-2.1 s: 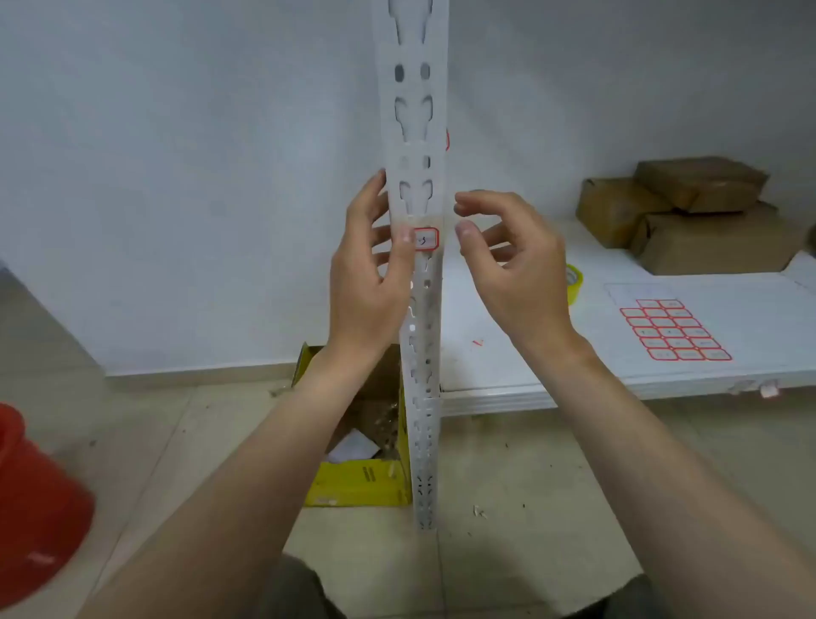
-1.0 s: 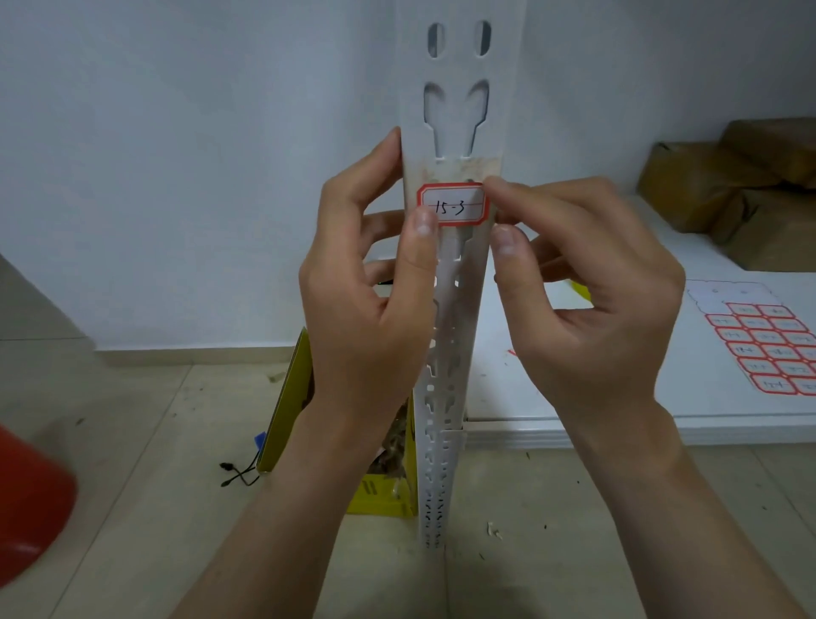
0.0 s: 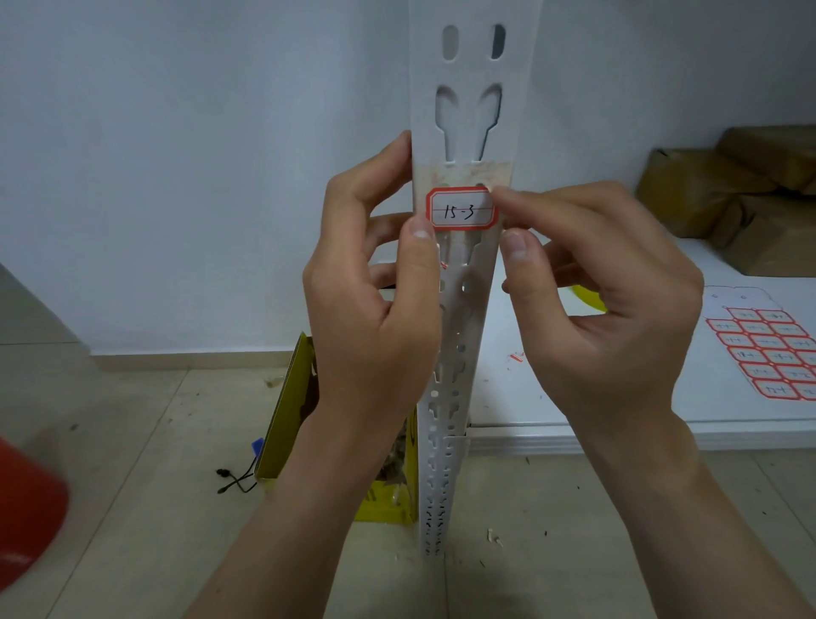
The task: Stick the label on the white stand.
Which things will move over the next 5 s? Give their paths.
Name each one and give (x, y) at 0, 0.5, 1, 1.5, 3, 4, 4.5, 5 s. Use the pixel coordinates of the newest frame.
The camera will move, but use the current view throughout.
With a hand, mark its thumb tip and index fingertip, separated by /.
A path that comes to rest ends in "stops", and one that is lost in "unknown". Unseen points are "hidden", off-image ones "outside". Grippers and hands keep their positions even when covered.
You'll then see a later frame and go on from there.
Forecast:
left hand: (401, 219)/(386, 154) (404, 222)/(386, 152) (413, 215)/(393, 144) (416, 217)/(393, 147) (475, 209)/(461, 199) (502, 185)/(501, 192) (497, 188)/(498, 208) (492, 193)/(494, 207)
right hand: (528, 223)/(515, 185) (535, 224)/(515, 190) (540, 223)/(511, 189) (535, 227)/(507, 190) (549, 225)/(513, 189) (564, 221)/(535, 198) (564, 223)/(535, 200) (557, 226)/(528, 203)

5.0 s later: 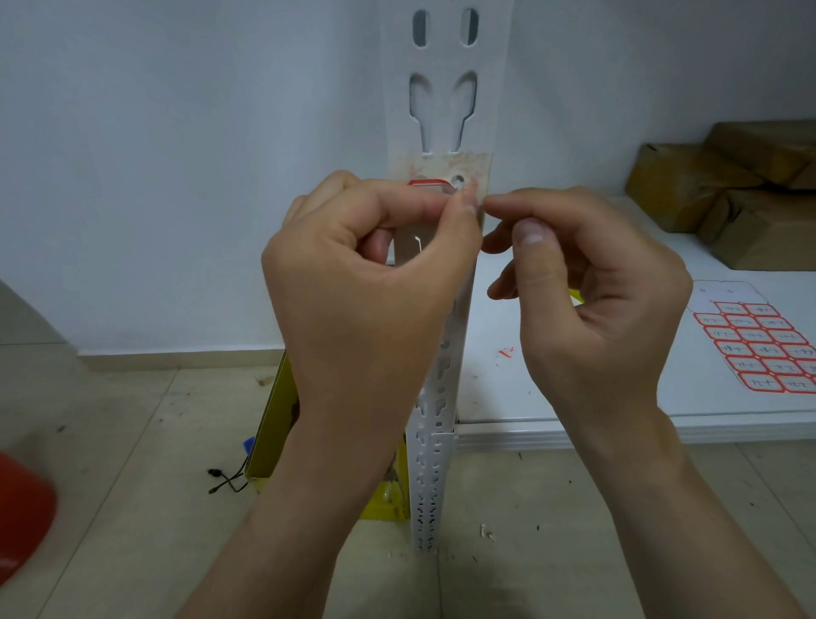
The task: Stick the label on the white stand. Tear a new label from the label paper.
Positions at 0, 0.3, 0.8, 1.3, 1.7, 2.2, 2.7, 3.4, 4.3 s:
red-bordered label marked 15-3: (433, 186) (431, 185) (430, 184) (427, 185) (423, 189) (429, 198) (655, 241) hidden (591, 397)
left hand: (469, 185)/(470, 199) (466, 183)/(468, 200) (460, 182)/(462, 199) (455, 183)/(455, 206) (452, 194)/(452, 222) (449, 200)/(452, 235) (655, 246)/(662, 280) (623, 322)/(610, 372) (593, 321)/(606, 379)
right hand: (538, 219)/(507, 195) (536, 216)/(505, 192) (537, 216)/(505, 192) (537, 216)/(505, 192) (534, 220)/(502, 196) (563, 237)/(524, 220) (624, 305)/(651, 278) (612, 334)/(617, 349) (577, 397)/(607, 400)

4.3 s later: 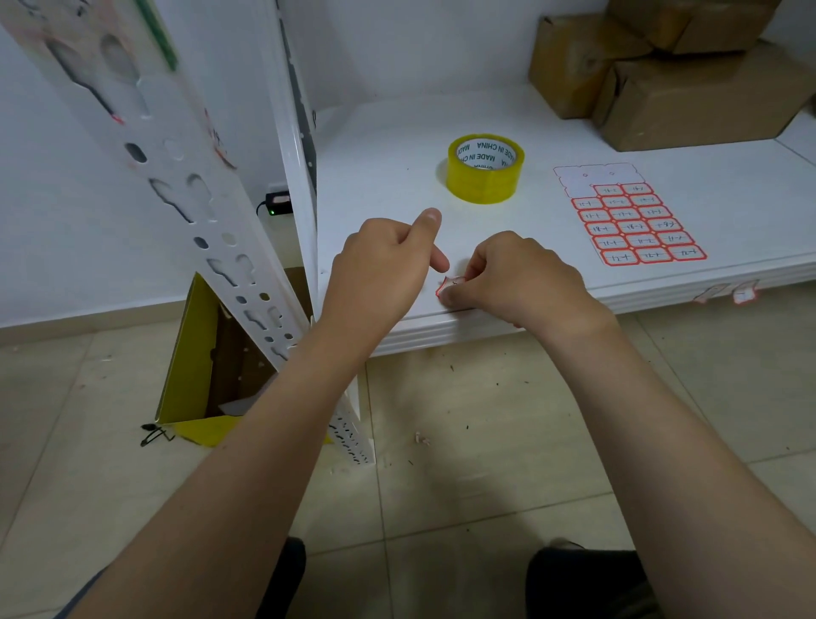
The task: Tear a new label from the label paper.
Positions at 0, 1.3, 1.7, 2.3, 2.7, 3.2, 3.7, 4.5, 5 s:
sheet of red-bordered labels: (625, 214) (564, 266) (562, 257) (521, 220) (450, 194) (451, 210) (463, 202) (460, 198) (468, 205)
red-bordered label marked 16-2: (608, 190) (608, 190) (608, 190) (516, 170) (453, 156) (462, 164) (477, 151) (487, 146) (484, 144)
left hand: (429, 206)/(448, 267) (562, 216)/(572, 257) (562, 231)/(572, 252) (500, 173)/(535, 212) (433, 196)/(450, 192) (434, 174)/(445, 167) (449, 161)/(466, 159) (455, 157)/(468, 158) (461, 158)/(462, 159)
right hand: (439, 293)/(471, 292) (600, 233)/(600, 220) (554, 366)/(551, 276) (542, 215)/(554, 213) (443, 222)/(458, 215) (461, 185)/(468, 150) (476, 151)/(487, 134) (491, 146)/(490, 132) (499, 135)/(490, 132)

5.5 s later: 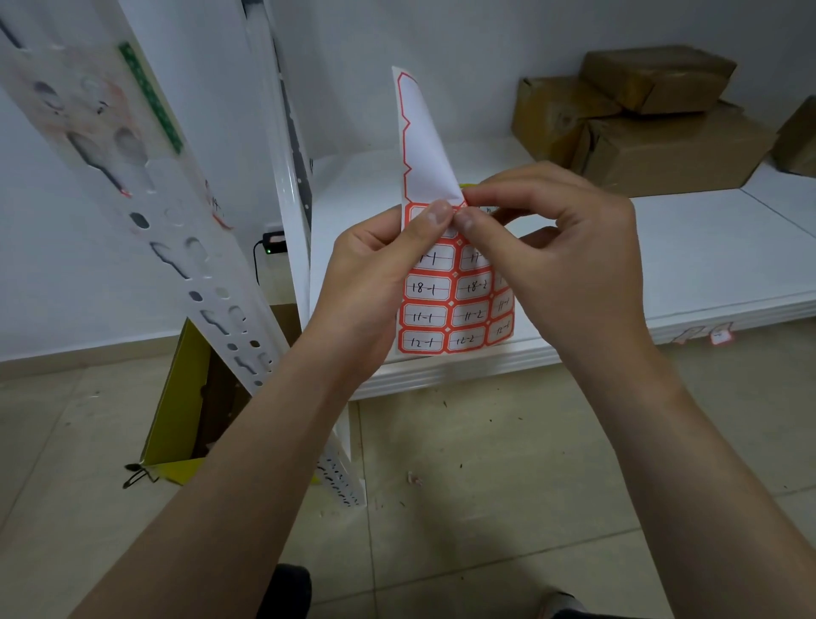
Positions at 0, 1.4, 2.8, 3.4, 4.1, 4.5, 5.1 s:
sheet of red-bordered labels: (449, 240) (469, 234) (487, 281) (553, 256) (552, 254) (468, 286) (468, 286)
red-bordered label marked 16-2: (469, 194) (486, 193) (541, 214) (566, 215) (559, 220) (496, 200) (243, 141)
left hand: (444, 216)/(454, 215) (443, 206)/(451, 207) (444, 241)/(463, 252) (526, 273)/(541, 281) (535, 269)/(540, 277) (474, 212)/(499, 219) (200, 160)/(226, 168)
right hand: (466, 201)/(466, 186) (483, 190)/(493, 193) (566, 214)/(547, 221) (594, 217)/(577, 224) (590, 218)/(572, 225) (523, 197)/(509, 202) (278, 138)/(277, 168)

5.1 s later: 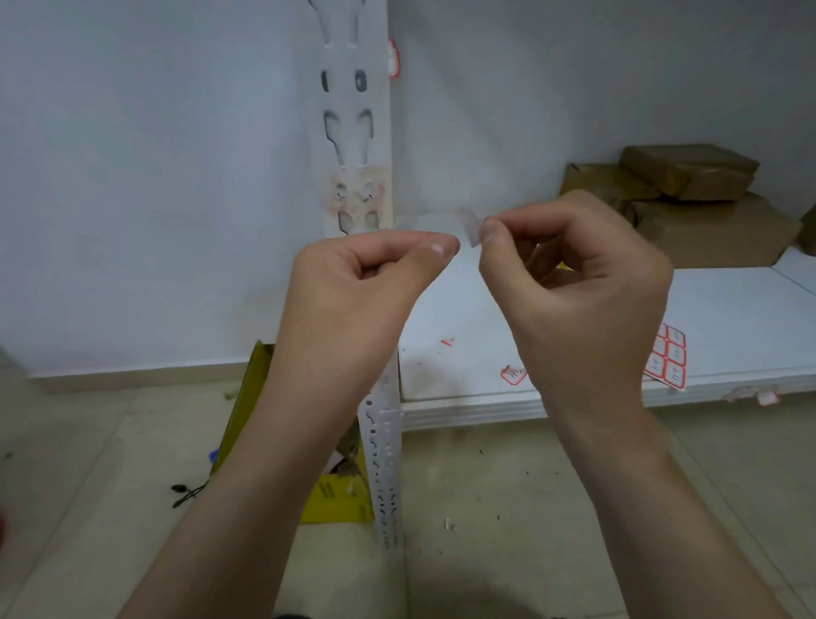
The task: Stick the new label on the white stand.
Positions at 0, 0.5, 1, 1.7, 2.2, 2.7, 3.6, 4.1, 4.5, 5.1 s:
red-bordered label marked 16-2: (469, 226) (422, 212) (378, 214) (352, 208) (351, 199) (355, 197) stops
left hand: (443, 236)/(455, 241) (391, 221)/(410, 227) (360, 218)/(374, 225) (336, 199)/(343, 219) (338, 185)/(338, 207) (345, 180)/(340, 209) (348, 175)/(339, 200) stops
right hand: (495, 226)/(493, 244) (424, 234)/(420, 247) (410, 217)/(424, 205) (377, 203)/(374, 211) (379, 193)/(377, 202) (380, 185)/(381, 194) (375, 181)/(379, 194) (377, 180)/(379, 193) (373, 174)/(378, 185) (377, 181)/(384, 196)

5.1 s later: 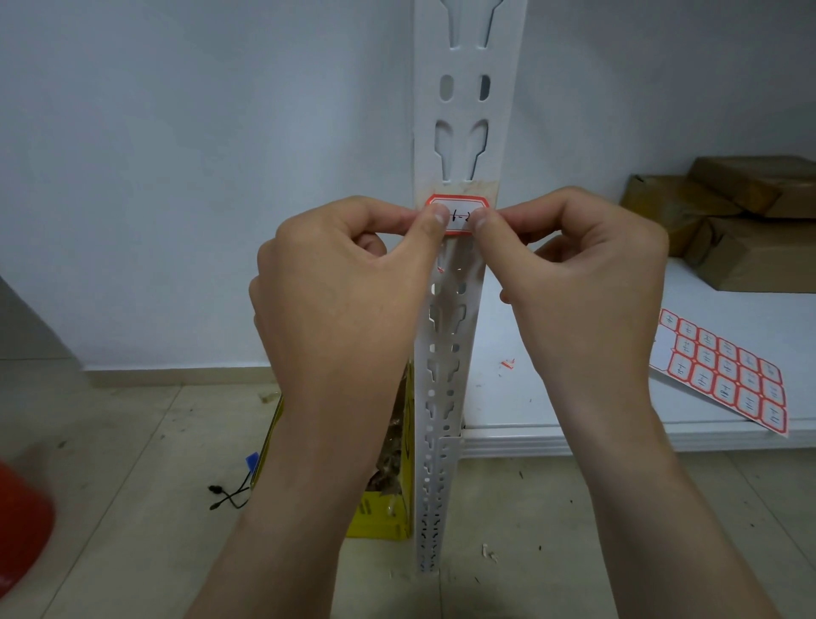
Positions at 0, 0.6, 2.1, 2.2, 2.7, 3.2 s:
left hand: (451, 186)/(433, 218) (447, 187)/(421, 226) (430, 213)/(415, 179) (435, 218)/(415, 180) (436, 213)/(415, 185) (426, 192)/(415, 193)
right hand: (479, 198)/(487, 215) (481, 200)/(489, 217) (486, 217)/(491, 201) (484, 217)/(493, 202) (466, 216)/(494, 204) (480, 195)/(493, 222)

